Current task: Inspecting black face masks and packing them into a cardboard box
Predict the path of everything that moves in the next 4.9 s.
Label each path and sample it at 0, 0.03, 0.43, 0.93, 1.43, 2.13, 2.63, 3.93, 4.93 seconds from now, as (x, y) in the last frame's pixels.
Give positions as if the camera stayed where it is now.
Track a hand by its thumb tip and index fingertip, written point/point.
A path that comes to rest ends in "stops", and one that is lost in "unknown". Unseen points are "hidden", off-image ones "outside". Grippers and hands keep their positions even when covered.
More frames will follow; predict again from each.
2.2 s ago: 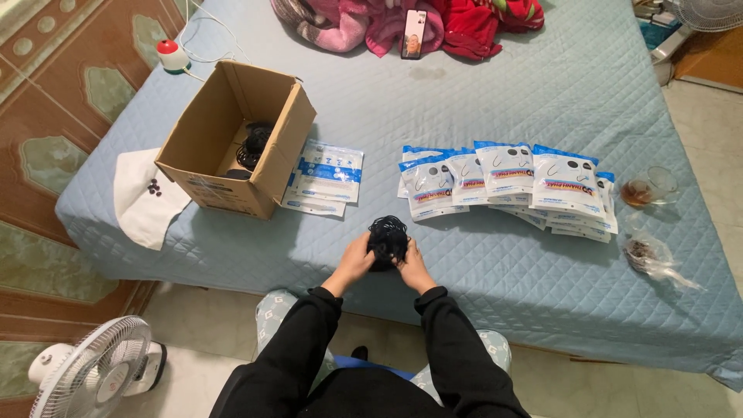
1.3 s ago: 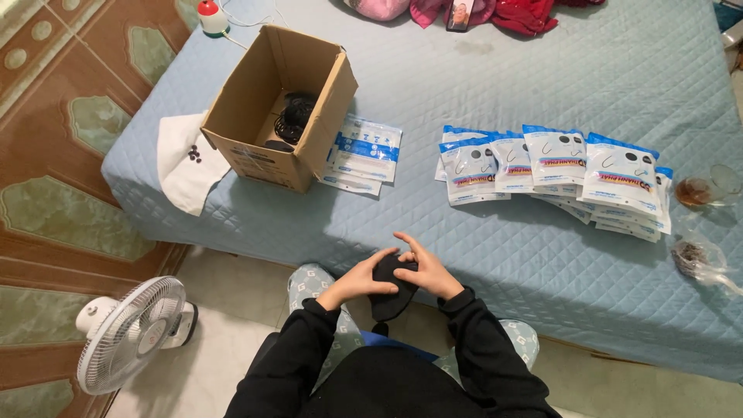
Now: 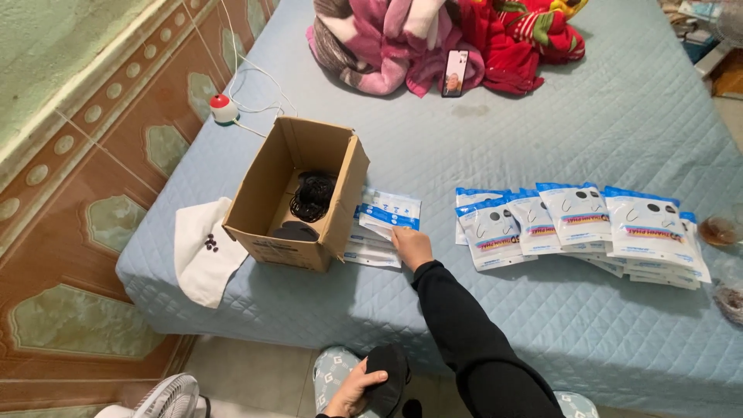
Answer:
stack of black face masks: (387, 377) (387, 376) (392, 378) (437, 416) outside outside outside (439, 407) outside
white and blue mask pouch: (389, 216) (392, 214) (437, 287) (470, 356) (489, 367) (504, 380) (484, 381) (439, 397) outside
left hand: (388, 370)/(390, 355) (388, 369)/(390, 355) (394, 374)/(393, 356) outside/(439, 387) outside/(441, 391) outside/(436, 374) (445, 407)/(447, 382) outside/(448, 378) (418, 413)/(422, 381)
right hand: (393, 233)/(396, 237) (395, 231)/(398, 234) (439, 307)/(441, 309) (457, 377)/(465, 387) (464, 390)/(468, 398) (468, 405)/(475, 416) (455, 405)/(450, 384) (455, 408)/(452, 411) (453, 411)/outside

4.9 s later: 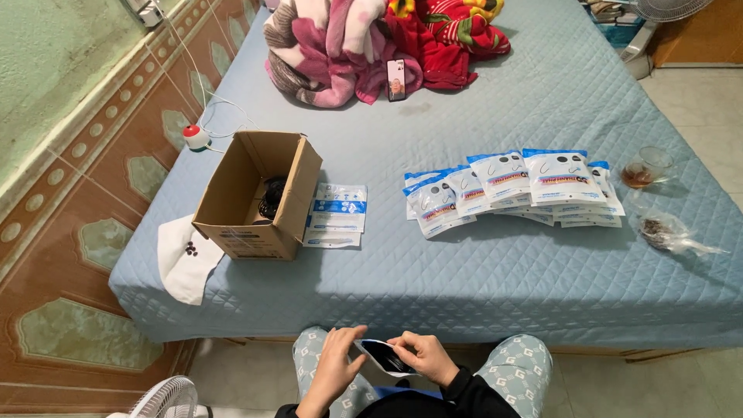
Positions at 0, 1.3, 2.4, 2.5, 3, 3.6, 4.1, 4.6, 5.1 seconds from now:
white and blue mask pouch: (385, 358) (469, 208) (519, 181) stops
thick stack of black face masks: (258, 223) (258, 223) (258, 223) (258, 223) (258, 223) (258, 223) (270, 243) (262, 243) (264, 244)
left hand: (367, 355)/(368, 328) (355, 344)/(358, 333) (360, 342)/(364, 333) (360, 343)/(363, 335) (299, 306)/(302, 296) (255, 195)/(258, 193) (267, 242)/(274, 223) (264, 243)/(271, 230) (264, 240)/(269, 235)
right hand: (395, 347)/(397, 355) (495, 225)/(492, 236) (512, 205)/(513, 211) (497, 216)/(500, 218) (364, 265)/(361, 262) (361, 272)/(358, 255) stops

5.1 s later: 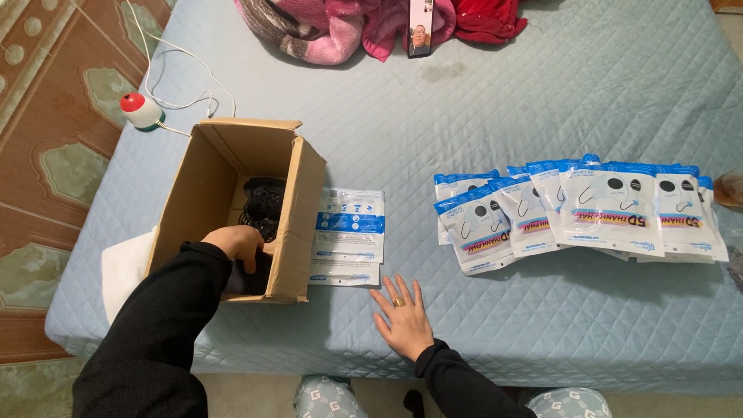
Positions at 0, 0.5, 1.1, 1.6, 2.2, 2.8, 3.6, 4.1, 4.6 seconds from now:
thick stack of black face masks: (250, 276) (247, 274) (208, 251) outside outside (454, 411) outside (455, 412) outside
left hand: (249, 273)/(255, 260) (243, 282)/(250, 267) (214, 273)/(193, 248) outside outside/(400, 417) outside outside outside outside
right hand: (375, 315)/(372, 290) (376, 316)/(373, 290) (375, 306)/(372, 283) (425, 354)/(390, 360) (438, 392)/(417, 389) (466, 382)/(439, 365) (458, 387)/(441, 390) (468, 378)/(445, 355) (453, 383)/(445, 353)

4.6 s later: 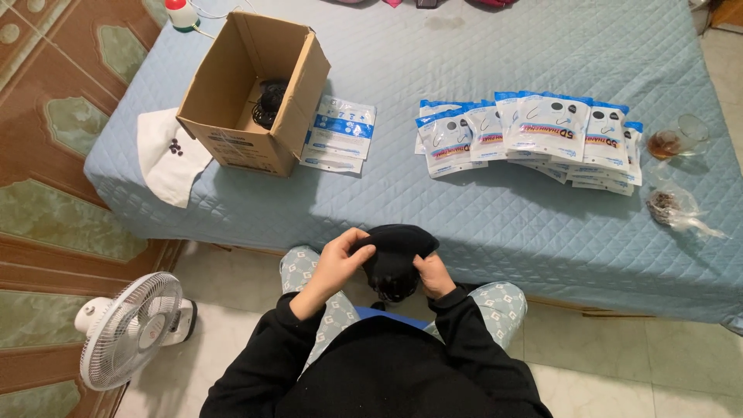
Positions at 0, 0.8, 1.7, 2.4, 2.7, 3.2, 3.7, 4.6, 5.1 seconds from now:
thick stack of black face masks: (395, 258) (389, 278) (362, 229) (420, 229) (442, 207) (438, 204) (443, 204) stops
single black face mask: hidden hidden hidden hidden hidden hidden hidden (440, 184) (397, 191)
left hand: (375, 248)/(373, 243) (381, 275)/(378, 256) (361, 234)/(350, 220) (416, 249)/(405, 248) (406, 242)/(395, 237) (415, 205)/(402, 188) (431, 215)/(422, 191) (407, 194)/(403, 193) (368, 202)/(368, 195)
right hand: (408, 250)/(407, 233) (390, 286)/(383, 274) (413, 257)/(386, 267) (438, 220)/(414, 228) (460, 197)/(434, 202) (451, 200)/(433, 204) (450, 203)/(432, 204) (454, 201)/(434, 207) (453, 206)/(442, 206)

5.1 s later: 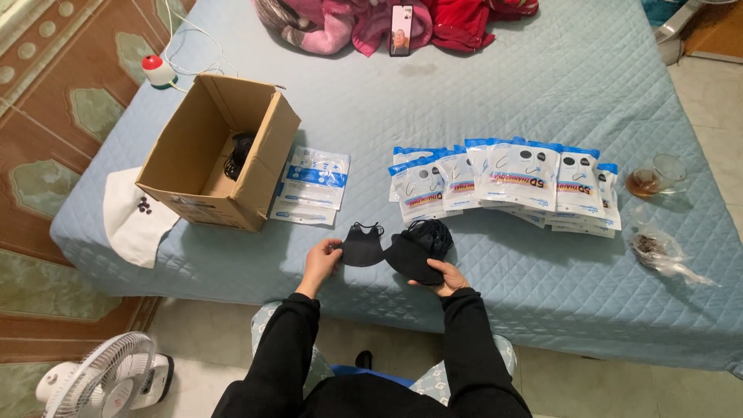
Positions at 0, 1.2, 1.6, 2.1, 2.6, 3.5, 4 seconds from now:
single black face mask: hidden hidden (390, 245) (359, 253) (362, 253) stops
left hand: (340, 253)/(340, 245) (386, 257)/(380, 253) (370, 244)/(366, 239) (339, 253)/(340, 243) (348, 248)/(348, 242) (377, 258)/(375, 234) (370, 265)/(360, 239)

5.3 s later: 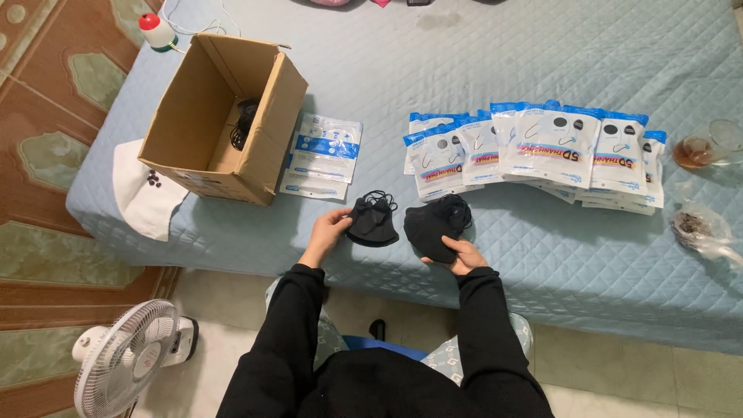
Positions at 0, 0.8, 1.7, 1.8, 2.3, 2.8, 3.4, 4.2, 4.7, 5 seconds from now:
left hand: (352, 219)/(352, 209) (357, 225)/(357, 213) (384, 234)/(370, 218) (380, 231)/(369, 225) (370, 206)/(370, 207) (365, 195)/(376, 187) (391, 238)/(389, 210) (414, 239)/(408, 217) (410, 233)/(407, 231) (396, 227)/(396, 222)

